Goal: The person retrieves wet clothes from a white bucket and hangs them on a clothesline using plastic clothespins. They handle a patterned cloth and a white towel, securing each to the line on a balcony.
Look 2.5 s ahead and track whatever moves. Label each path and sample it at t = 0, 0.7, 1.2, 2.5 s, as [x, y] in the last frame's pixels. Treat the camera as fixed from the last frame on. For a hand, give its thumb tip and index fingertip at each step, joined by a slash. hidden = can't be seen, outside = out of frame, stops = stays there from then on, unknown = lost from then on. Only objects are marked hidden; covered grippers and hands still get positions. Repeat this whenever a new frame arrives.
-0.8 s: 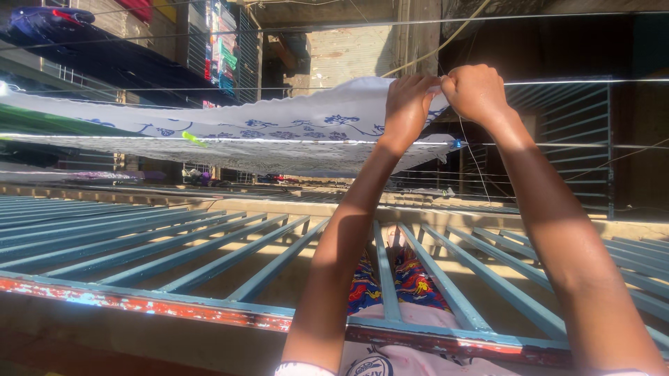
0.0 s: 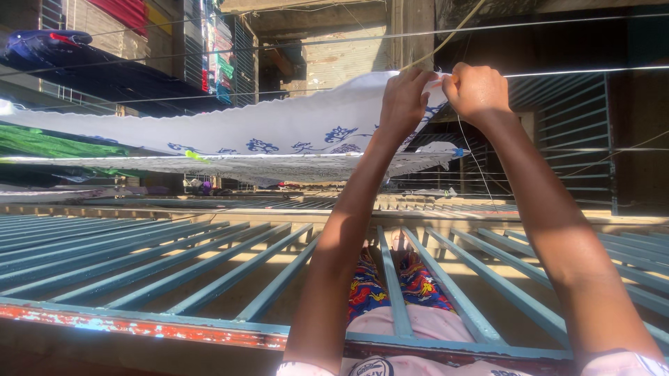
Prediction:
white cloth with blue floral pattern: [287, 125] [275, 139] [275, 139] hidden
left hand: [430, 95]/[434, 75] [413, 118]/[415, 106] [285, 270]/[288, 265] outside
right hand: [443, 80]/[455, 84] [421, 120]/[440, 92] [299, 263]/[300, 245] outside

